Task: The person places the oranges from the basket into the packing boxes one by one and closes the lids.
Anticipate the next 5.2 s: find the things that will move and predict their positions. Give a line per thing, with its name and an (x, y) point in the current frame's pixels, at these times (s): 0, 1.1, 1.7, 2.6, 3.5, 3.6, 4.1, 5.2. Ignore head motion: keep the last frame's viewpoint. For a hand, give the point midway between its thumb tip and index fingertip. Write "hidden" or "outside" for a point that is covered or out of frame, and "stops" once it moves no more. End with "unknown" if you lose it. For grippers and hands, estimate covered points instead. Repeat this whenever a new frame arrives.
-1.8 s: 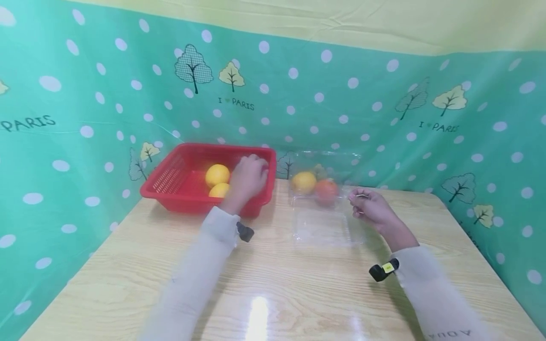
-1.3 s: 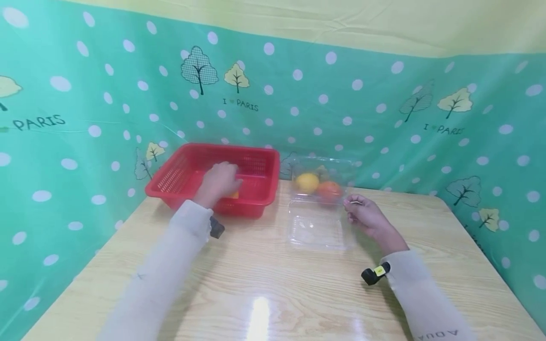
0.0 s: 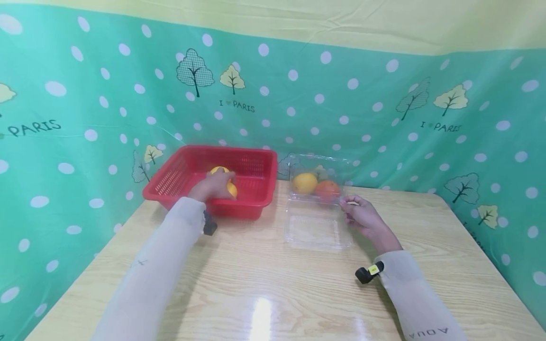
orange: (229, 189) (257, 175) (289, 196) (310, 226) (304, 224) stops
left hand: (232, 193) (262, 178) (296, 202) (315, 229) (295, 208) (286, 200) (247, 176) (226, 177)

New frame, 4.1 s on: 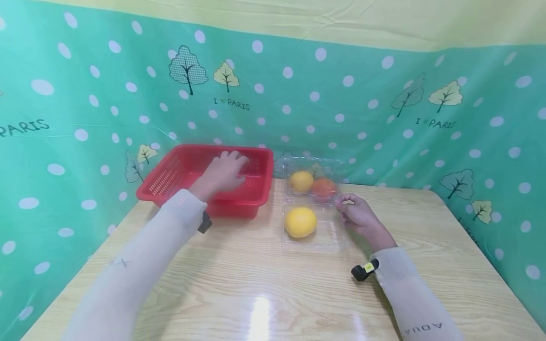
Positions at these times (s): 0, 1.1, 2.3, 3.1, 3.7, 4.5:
orange: hidden (219, 175) (220, 177) (247, 163) (288, 170) (336, 210)
left hand: (242, 174) (221, 177) (221, 179) (251, 169) (295, 182) (339, 213)

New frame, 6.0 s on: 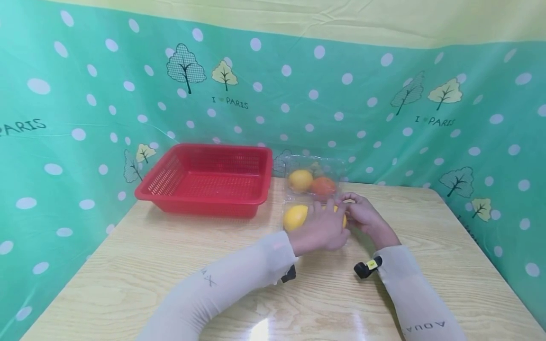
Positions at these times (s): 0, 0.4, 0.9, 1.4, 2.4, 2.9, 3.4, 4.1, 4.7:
orange: (339, 219) (338, 220) (336, 230) (337, 231) (327, 230) stops
left hand: (344, 218) (342, 219) (337, 226) (337, 227) (312, 191) (288, 158) (284, 154) (287, 159) unknown

